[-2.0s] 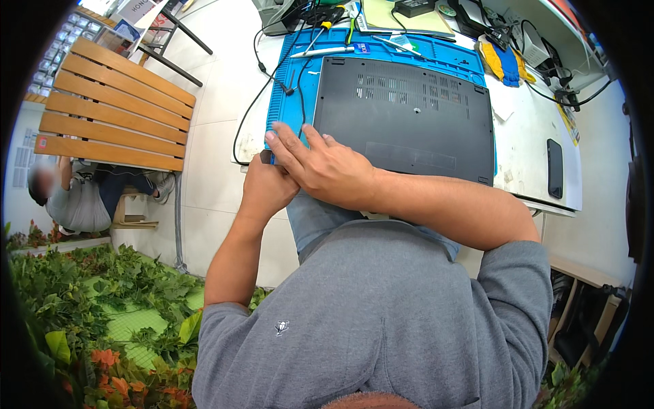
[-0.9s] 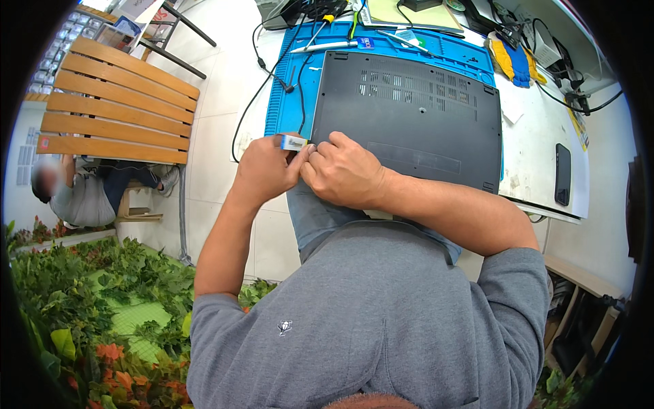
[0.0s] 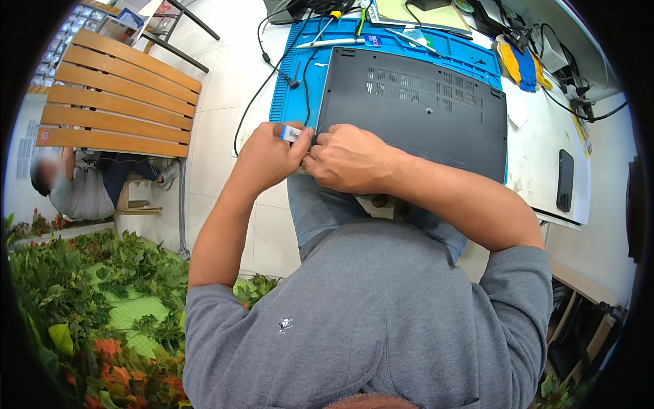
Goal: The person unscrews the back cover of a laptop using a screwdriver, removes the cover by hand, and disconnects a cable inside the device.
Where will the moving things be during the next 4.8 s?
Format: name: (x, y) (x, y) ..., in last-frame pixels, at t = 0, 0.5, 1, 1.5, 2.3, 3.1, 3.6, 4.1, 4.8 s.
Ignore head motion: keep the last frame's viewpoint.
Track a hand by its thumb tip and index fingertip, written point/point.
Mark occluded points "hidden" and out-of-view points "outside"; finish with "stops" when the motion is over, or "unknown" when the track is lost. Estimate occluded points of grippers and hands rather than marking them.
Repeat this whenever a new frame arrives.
white and blue metal pry tool: (291, 134) (282, 129) (291, 112) (292, 118) (285, 115) (315, 111) (298, 107) (304, 100) (305, 101)
left hand: (310, 132)/(301, 140) (303, 129)/(293, 141) (312, 132)/(305, 133) (312, 128)/(293, 135) (311, 125)/(301, 132) (322, 121)/(313, 120) (315, 113)/(309, 122) (321, 115)/(313, 121) (321, 119)/(313, 119)
right hand: (321, 170)/(326, 164) (314, 162)/(316, 157) (316, 165)/(312, 164) (309, 168)/(315, 168) (312, 168)/(310, 166) (316, 166)/(312, 162) (312, 169)/(307, 162) (315, 170)/(311, 166) (323, 171)/(311, 167)

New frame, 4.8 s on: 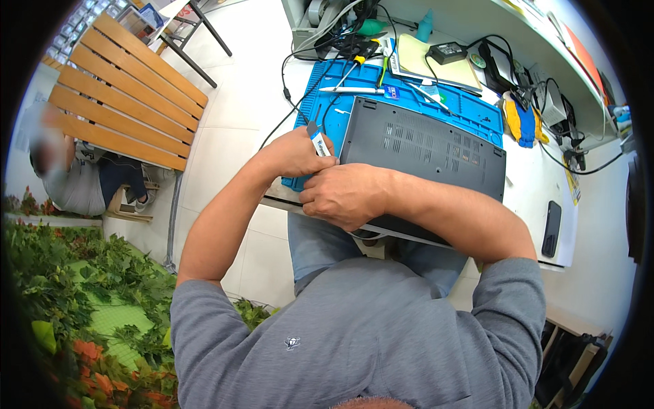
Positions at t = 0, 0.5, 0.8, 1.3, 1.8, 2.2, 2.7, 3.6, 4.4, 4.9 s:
white and blue metal pry tool: (320, 144) (320, 143) (319, 141) (320, 146) (319, 146) (325, 135) (336, 116) (341, 101) (349, 86) (336, 88)
left hand: (334, 165)/(325, 163) (334, 164)/(325, 162) (332, 161)/(324, 162) (332, 159)/(319, 164) (329, 158)/(315, 163) (334, 153)/(312, 164) (343, 130)/(320, 140) (349, 110)/(329, 119) (358, 95)/(336, 101) (347, 93)/(333, 100)
right hand: (331, 215)/(320, 210) (337, 213)/(324, 206) (334, 214)/(324, 209) (331, 213)/(325, 208) (325, 216)/(321, 209) (320, 214)/(316, 206) (326, 212)/(315, 206) (332, 212)/(317, 204) (329, 209)/(319, 204) (334, 209)/(335, 202)

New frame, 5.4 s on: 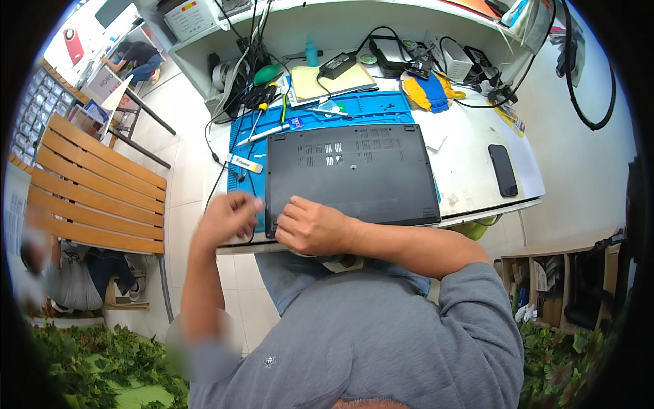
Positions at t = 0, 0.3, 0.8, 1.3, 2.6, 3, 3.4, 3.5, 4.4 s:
black laptop back cover: (350, 176) (350, 176) (350, 180) (353, 180) (340, 178) (377, 161) (493, 148) (501, 149) (484, 146)
black smartphone: (503, 170) (503, 170) (503, 170) (503, 170) (503, 170) (503, 170) (506, 189) (503, 188) (547, 186)
left hand: (261, 199)/(253, 210) (273, 221)/(264, 204) (269, 221)/(260, 199) (272, 220)/(263, 198) (244, 200)/(241, 162) (280, 193)/(275, 141) (477, 160)/(449, 137) (485, 160)/(457, 138) (476, 198)/(453, 163)
right hand: (289, 237)/(295, 232) (289, 240)/(296, 235) (344, 235)/(361, 223) (349, 236)/(344, 241) (448, 219)/(444, 214) (495, 224)/(490, 204) (496, 187)/(514, 180) (495, 188)/(513, 182) (550, 208)/(566, 191)

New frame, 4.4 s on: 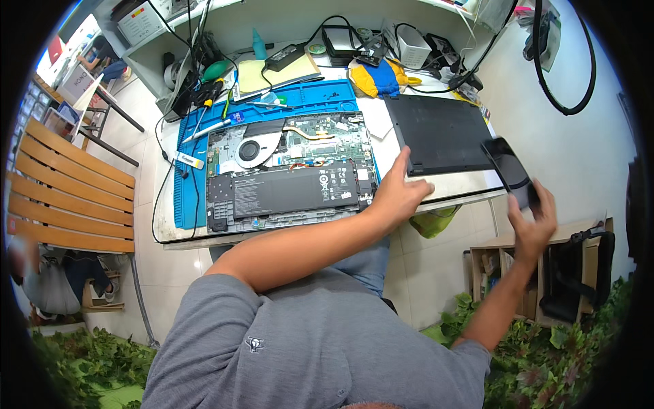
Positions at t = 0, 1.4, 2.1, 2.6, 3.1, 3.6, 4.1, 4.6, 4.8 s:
black smartphone: (511, 174) (439, 131) stops
left hand: (426, 187)/(403, 150) (315, 174)/(313, 166) (316, 175)/(314, 169) (316, 174)/(314, 171) (316, 175)/(313, 170) (316, 174)/(313, 168) (268, 199)/(264, 189) (186, 224)/(182, 218) (200, 197)/(195, 189)
right hand: (515, 198)/(534, 180) (331, 172)/(330, 168) (331, 172)/(330, 168) (331, 173)/(331, 168) (331, 172)/(329, 167) (327, 171)/(326, 162) (325, 187)/(321, 176) (398, 215)/(404, 204) (389, 192)/(394, 178)

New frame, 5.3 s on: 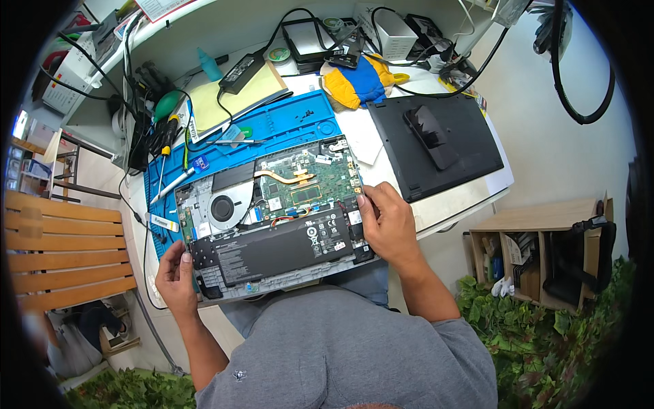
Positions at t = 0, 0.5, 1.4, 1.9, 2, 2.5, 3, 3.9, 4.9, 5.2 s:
black charger cable: (149, 229) (149, 229) (148, 228) (115, 183) (172, 136) (367, 96) (361, 112) (332, 82) (343, 117) (343, 118)
left hand: (185, 255)/(179, 243) (184, 256)/(181, 246) (166, 240)/(164, 231) (109, 189)/(111, 165) (171, 140)/(184, 110) (354, 99)/(377, 89) (356, 125)/(367, 103) (337, 82)/(337, 86) (183, 196)/(183, 187) (149, 241)/(149, 238)
right hand: (360, 200)/(362, 192) (366, 197)/(364, 189) (369, 186)/(366, 182) (382, 171)/(382, 160) (384, 151)/(387, 127) (370, 106)/(360, 105) (363, 115)/(369, 103) (341, 103)/(348, 96) (341, 136)/(344, 139) (339, 135)/(342, 139)

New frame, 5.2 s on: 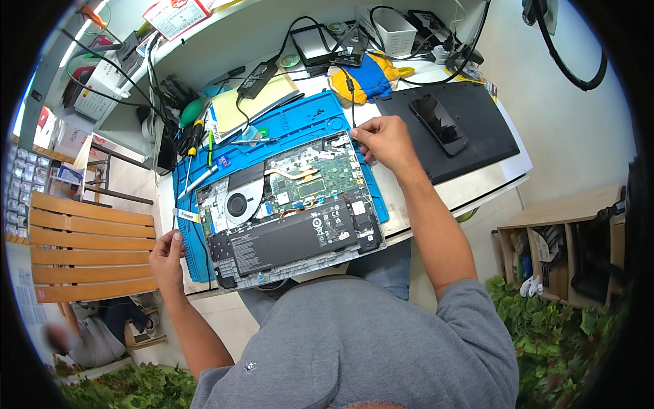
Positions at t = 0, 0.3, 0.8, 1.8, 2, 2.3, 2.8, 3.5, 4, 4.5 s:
left hand: (176, 233)/(177, 231) (189, 234)/(193, 235) (192, 232)/(197, 234) (208, 239)/(207, 233) (209, 241)/(208, 234) (210, 243)/(210, 235) (213, 249)/(212, 238) (209, 271)/(205, 272) (216, 280)/(207, 279) (217, 282)/(209, 281)
right hand: (351, 130)/(355, 135) (349, 132)/(356, 134) (342, 143)/(365, 135) (382, 167)/(381, 166) (384, 167)/(385, 165) (388, 165)/(389, 164) (394, 164)/(395, 161) (417, 150)/(416, 155) (421, 143)/(421, 153) (424, 142)/(422, 152)

